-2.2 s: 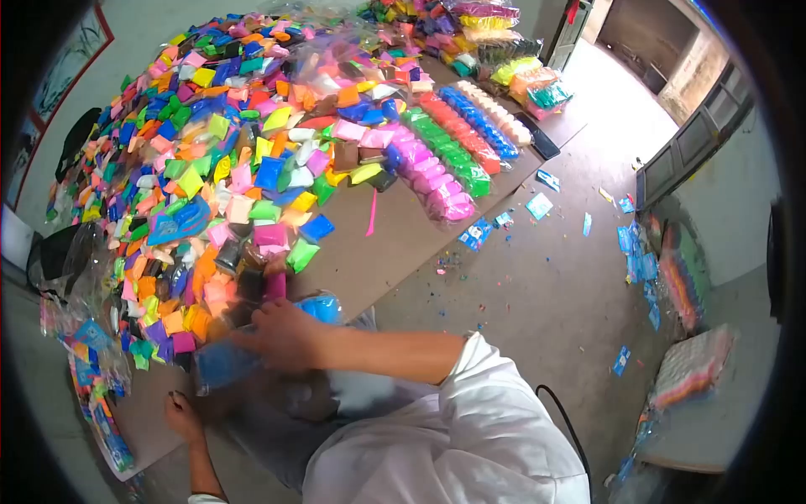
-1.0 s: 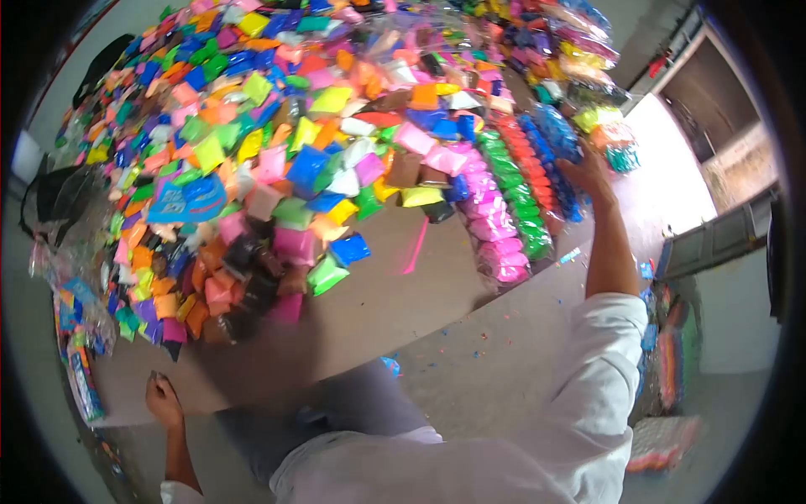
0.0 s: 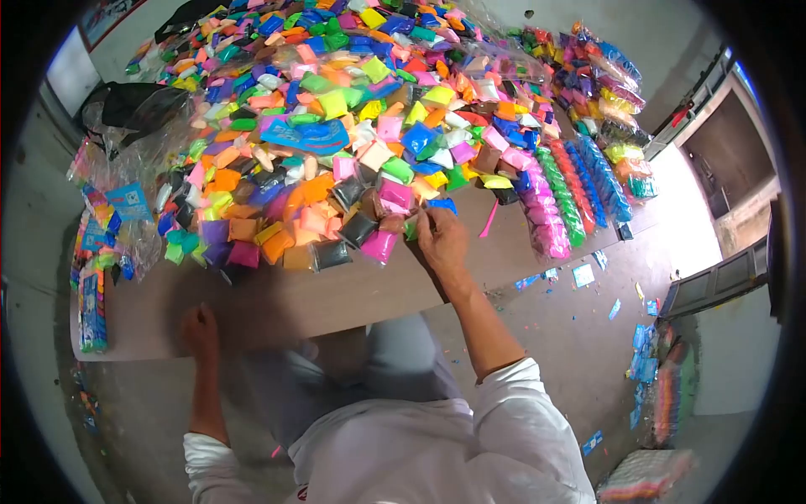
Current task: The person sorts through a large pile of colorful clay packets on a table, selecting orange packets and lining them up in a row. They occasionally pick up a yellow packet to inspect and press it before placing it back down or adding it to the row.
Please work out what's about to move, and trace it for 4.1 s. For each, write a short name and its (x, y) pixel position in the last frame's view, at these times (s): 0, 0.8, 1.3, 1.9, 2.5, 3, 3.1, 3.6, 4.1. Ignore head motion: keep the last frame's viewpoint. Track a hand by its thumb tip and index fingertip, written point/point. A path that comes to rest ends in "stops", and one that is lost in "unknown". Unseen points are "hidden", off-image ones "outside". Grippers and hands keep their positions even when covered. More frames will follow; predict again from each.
brown clay packet: hidden hidden hidden hidden (256, 176) (296, 283) (308, 303) (319, 302) (328, 295)
left hand: (203, 305)/(202, 313) (203, 305)/(202, 314) (207, 304)/(205, 311) (203, 300)/(204, 309) (203, 308)/(206, 319) (241, 323)/(250, 336) (262, 323)/(276, 334) (297, 323)/(305, 317) (311, 314)/(325, 318)
right hand: (419, 215)/(422, 212) (426, 211)/(430, 212) (422, 215)/(427, 213) (275, 225)/(280, 217) (242, 196)/(253, 182) (281, 292)/(283, 278) (293, 320)/(292, 307) (305, 314)/(298, 301) (320, 284)/(315, 288)

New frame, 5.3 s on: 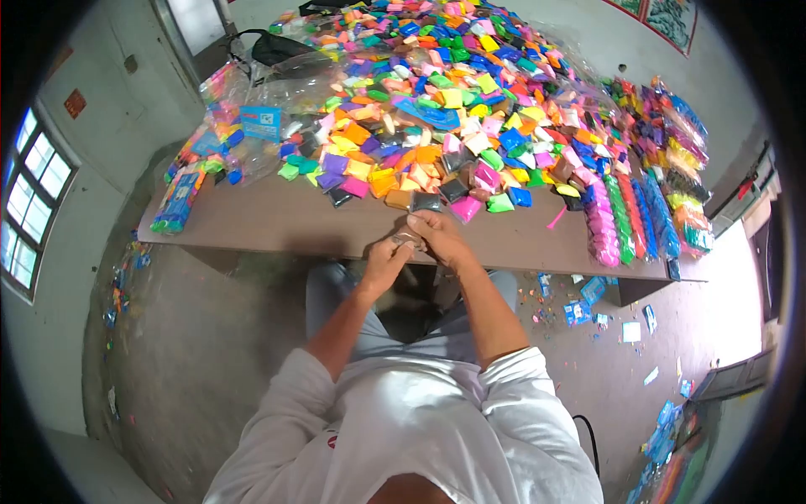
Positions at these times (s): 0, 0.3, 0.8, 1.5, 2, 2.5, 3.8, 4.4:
brown clay packet: (409, 237) (406, 232) (457, 206) (507, 182) stops
orange clay packet: (583, 136) (583, 136) (583, 136) (583, 136) (540, 119) (411, 224) (403, 238) (400, 236)
left hand: (406, 244)/(411, 250) (408, 242)/(415, 242) (410, 248)/(405, 258) (417, 246)/(412, 250) (414, 242)/(408, 248) (388, 216)/(398, 231) (393, 228)/(399, 234) (388, 227)/(394, 234)
right hand: (410, 219)/(404, 223) (412, 216)/(405, 221) (473, 198)/(473, 191) (530, 121)/(543, 132) (538, 119)/(538, 124) (423, 220)/(423, 218) (415, 226)/(411, 234) (411, 238)/(407, 226)

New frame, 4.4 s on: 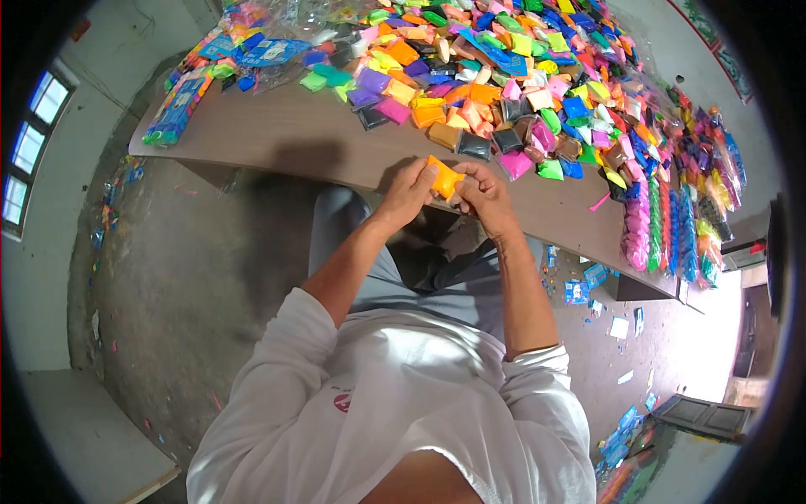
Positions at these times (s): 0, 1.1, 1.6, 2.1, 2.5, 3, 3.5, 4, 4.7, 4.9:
orange clay packet: (443, 179) (407, 159) stops
orange clay packet: (428, 115) (428, 115) (428, 115) (428, 115) (437, 101) (429, 153) (423, 196) (432, 210) stops
black clay packet: (474, 146) (461, 145) (482, 117) (488, 119) stops
left hand: (435, 166)/(437, 175) (370, 104)/(361, 112) (391, 90)/(380, 97) (393, 84)/(383, 96) (363, 98)/(365, 119) (385, 142)/(405, 164) (421, 190)/(433, 195) (426, 207)/(434, 216) (415, 214)/(422, 238) (419, 216)/(424, 238)
right hand: (458, 184)/(454, 170) (458, 152)/(450, 121) (480, 124)/(468, 102) (477, 95)/(481, 87) (424, 102)/(441, 94) (419, 165)/(432, 129) (430, 184)/(421, 178) (428, 199)/(420, 195) (432, 223)/(427, 234) (434, 225)/(430, 231)

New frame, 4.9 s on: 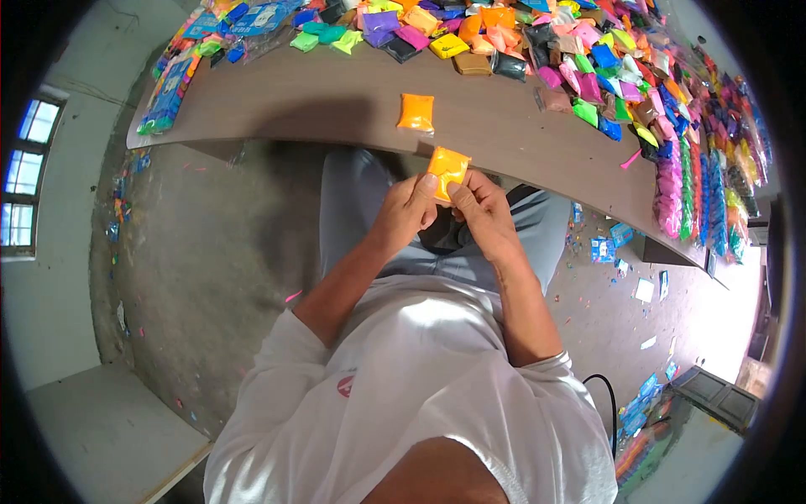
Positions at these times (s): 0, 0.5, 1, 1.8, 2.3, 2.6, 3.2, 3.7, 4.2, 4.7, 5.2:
orange clay packet: (417, 112) (417, 112) (417, 112) (417, 112) (417, 112) (417, 112) (417, 112) (413, 112) (346, 83) (325, 73) (325, 73)
orange clay packet: (447, 173) (450, 168) (467, 163) (454, 194) (466, 192) (461, 188) (472, 119) (430, 100) (389, 85) (352, 74) (352, 74)
left hand: (433, 176)/(441, 200) (439, 182)/(451, 206) (428, 194)/(434, 203) (442, 185)/(448, 199) (456, 207)/(454, 215) (452, 207)/(450, 220) (388, 148)/(396, 176) (322, 86)/(328, 109) (315, 74)/(314, 94) (302, 71)/(312, 92) (298, 74)/(309, 94)
right hand: (450, 185)/(446, 192) (457, 183)/(447, 185) (478, 175)/(466, 178) (459, 185)/(445, 184) (460, 183)/(452, 183) (458, 184)/(451, 185) (467, 115)/(471, 126) (421, 127)/(410, 86) (346, 91)/(334, 68) outside outside

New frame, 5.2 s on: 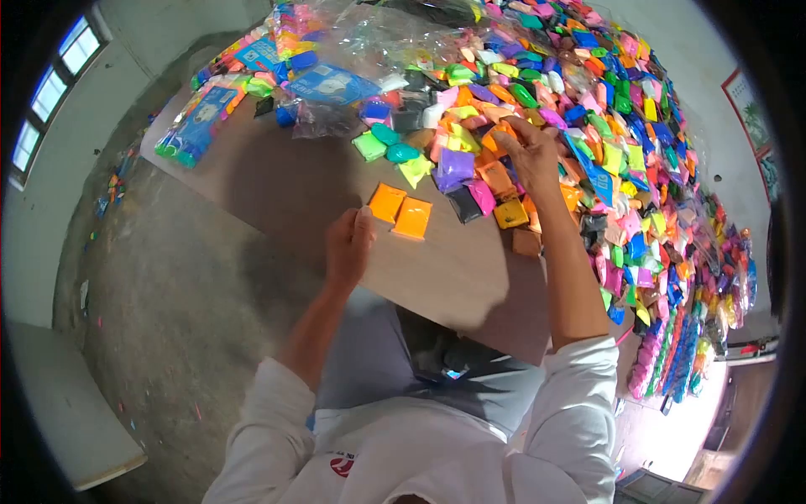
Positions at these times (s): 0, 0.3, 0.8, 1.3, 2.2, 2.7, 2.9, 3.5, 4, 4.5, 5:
orange clay packet: (500, 137) (476, 253) (469, 302) (472, 300) (472, 303) (468, 301) (468, 301) (552, 220) hidden hidden hidden
orange clay packet: (537, 197) (537, 197) (537, 197) (537, 197) (537, 197) (537, 197) (537, 197) (537, 197) (537, 197) (560, 214) (477, 300)
left hand: (364, 210)/(369, 235) (448, 276)/(452, 281) (475, 308)/(476, 302) (470, 296)/(467, 309) (473, 299)/(472, 308) (471, 300)/(469, 308) (469, 299)/(463, 310) (475, 305)/(464, 318) (473, 306)/(462, 317) (471, 304)/(461, 315) (477, 293)/(471, 300)
right hand: (496, 137)/(499, 123) (484, 245)/(482, 233) (489, 298)/(473, 298) (506, 294)/(486, 290) (496, 307)/(483, 304) (493, 315)/(483, 310) (491, 315)/(481, 316) (579, 238)/(567, 241) (552, 210)/(556, 213) (566, 225)/(563, 233) (492, 308)/(486, 299)

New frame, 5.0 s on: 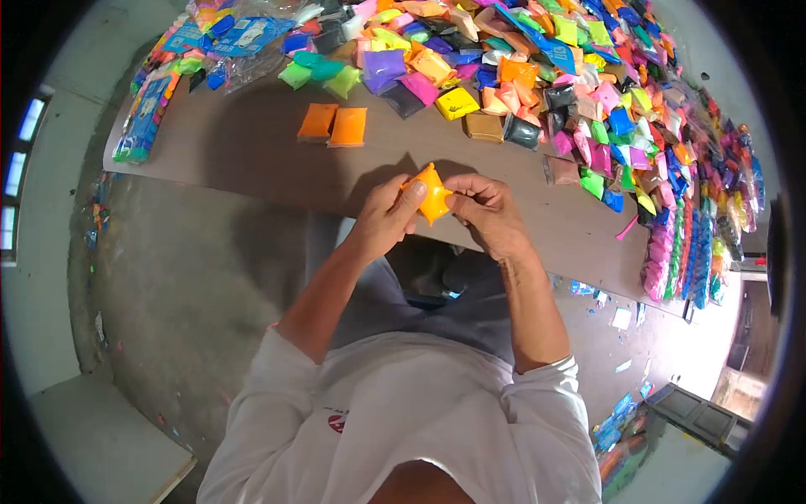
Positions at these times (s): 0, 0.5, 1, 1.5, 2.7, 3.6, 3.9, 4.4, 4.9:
orange clay packet: (431, 193) (432, 196) (427, 195) (430, 193) (424, 189) (436, 197) (444, 196) (442, 195) (437, 130)
left hand: (423, 182)/(426, 196) (430, 198)/(429, 205) (423, 187)/(430, 200) (421, 183)/(429, 195) (414, 180)/(426, 193) (417, 183)/(426, 202) (416, 185)/(424, 214) (421, 188)/(426, 207) (410, 189)/(412, 218)
right hand: (448, 197)/(440, 189) (438, 204)/(437, 186) (442, 190)/(430, 195) (439, 214)/(431, 206) (449, 202)/(435, 204) (461, 218)/(463, 166) (450, 208)/(452, 196) (462, 193)/(446, 196) (444, 139)/(447, 123)

